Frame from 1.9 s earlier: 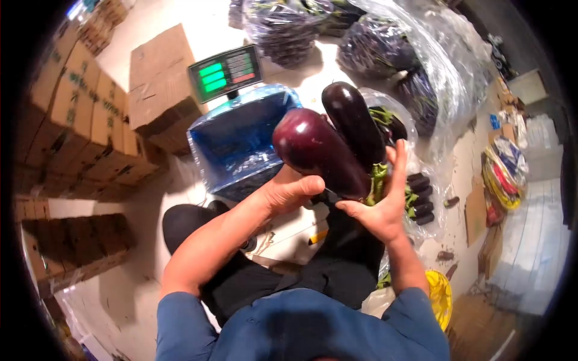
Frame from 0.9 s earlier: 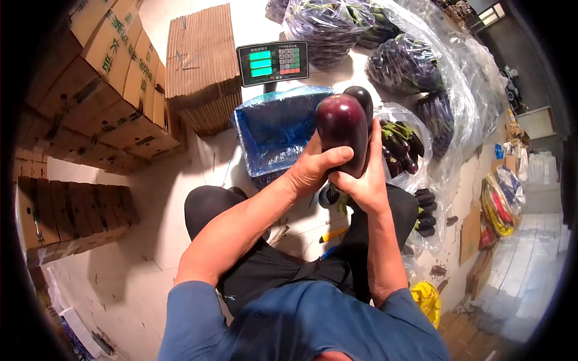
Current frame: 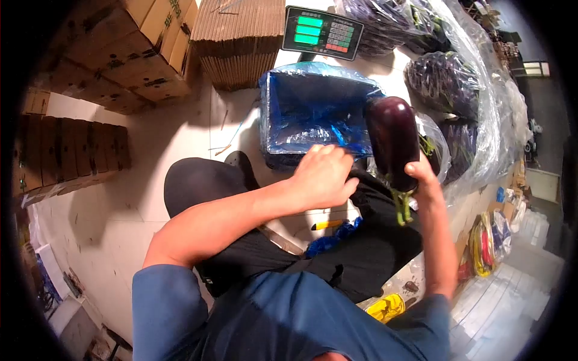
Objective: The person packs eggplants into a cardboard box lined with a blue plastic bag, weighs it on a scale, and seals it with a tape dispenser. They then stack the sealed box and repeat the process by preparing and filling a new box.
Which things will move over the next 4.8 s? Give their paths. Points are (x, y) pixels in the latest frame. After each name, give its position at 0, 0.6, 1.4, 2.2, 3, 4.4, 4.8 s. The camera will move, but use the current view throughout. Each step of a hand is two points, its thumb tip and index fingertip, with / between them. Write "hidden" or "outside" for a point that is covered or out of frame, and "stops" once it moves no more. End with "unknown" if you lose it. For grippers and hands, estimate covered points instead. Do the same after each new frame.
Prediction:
pair of eggplants, one reddish and one dark: (392, 140) (296, 127) (294, 135) hidden (295, 139) stops
dark purple eggplant: hidden hidden hidden hidden (431, 173) (309, 121) (309, 121)
left hand: (350, 184)/(342, 162) (304, 156)/(303, 154) (315, 158)/(301, 157) (329, 92)/(328, 77) (303, 87)/(307, 60) (287, 65)/(279, 66) (296, 39)/(290, 35)
right hand: (409, 169)/(389, 133) (305, 134)/(301, 105) (296, 139)/(287, 120) (388, 127)/(376, 125) (444, 166)/(444, 156) (321, 118)/(314, 105) (414, 153)/(418, 148)

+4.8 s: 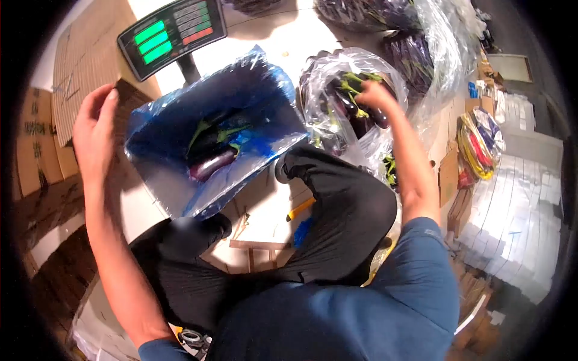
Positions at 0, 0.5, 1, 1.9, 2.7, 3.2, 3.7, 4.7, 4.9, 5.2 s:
pair of dark eggplants: hidden (339, 107) (341, 104) (396, 161) (168, 125) (206, 115) (241, 134) (233, 132) (237, 131) (239, 127)
left hand: (112, 92)/(112, 86) (188, 92)/(186, 79) (228, 98)/(226, 84) (324, 180)/(368, 159) (230, 226)/(204, 137) (195, 171)/(207, 106) (240, 145)/(236, 147) (242, 147)/(246, 124) (252, 144)/(251, 124) (254, 142)/(247, 128)
right hand: (356, 99)/(360, 89) (332, 122)/(344, 97) (342, 118)/(355, 98) (443, 229)/(375, 134) (248, 226)/(226, 128) (409, 99)/(398, 78) (419, 142)/(422, 98) (351, 121)/(357, 113) (343, 118)/(355, 105) (343, 117)/(352, 113)

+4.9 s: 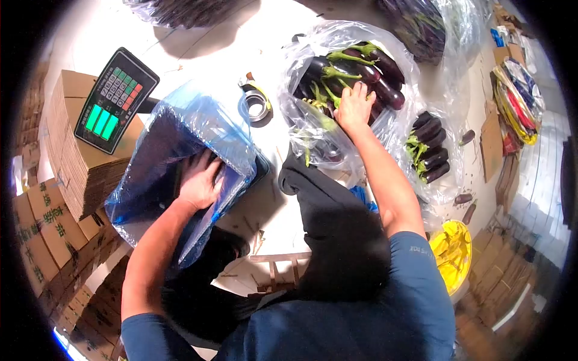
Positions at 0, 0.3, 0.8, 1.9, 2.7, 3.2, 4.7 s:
long purple eggplant: hidden hidden (389, 117) (110, 259) (105, 249) (106, 235) (126, 244)
long purple eggplant: hidden hidden (392, 106) (152, 290) (143, 259) (144, 252) (443, 217)
left hand: (224, 180)/(221, 156) (223, 179)/(217, 162) (188, 269)/(179, 233) (92, 278)/(113, 240) (87, 262)/(106, 233) (81, 245)/(107, 218) (99, 245)/(124, 214)
right hand: (338, 111)/(349, 90) (338, 110)/(349, 101) (431, 118)/(433, 108) (113, 243)/(132, 244) (183, 225)/(185, 227) (201, 322)/(144, 342) (433, 235)/(428, 224)

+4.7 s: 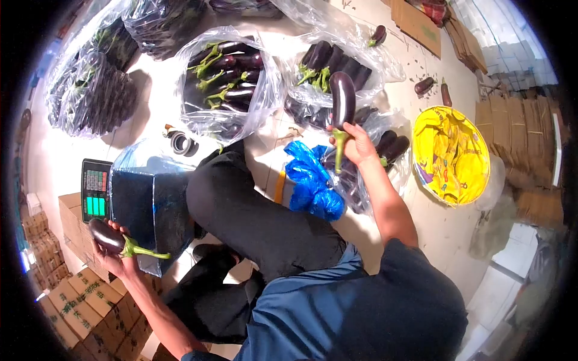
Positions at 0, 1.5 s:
long purple eggplant: (107, 236) (120, 207)
long purple eggplant: (342, 99) (342, 59)
left hand: (94, 238)/(102, 219) (107, 208)/(115, 192)
right hand: (346, 122)/(337, 117) (331, 75)/(344, 76)

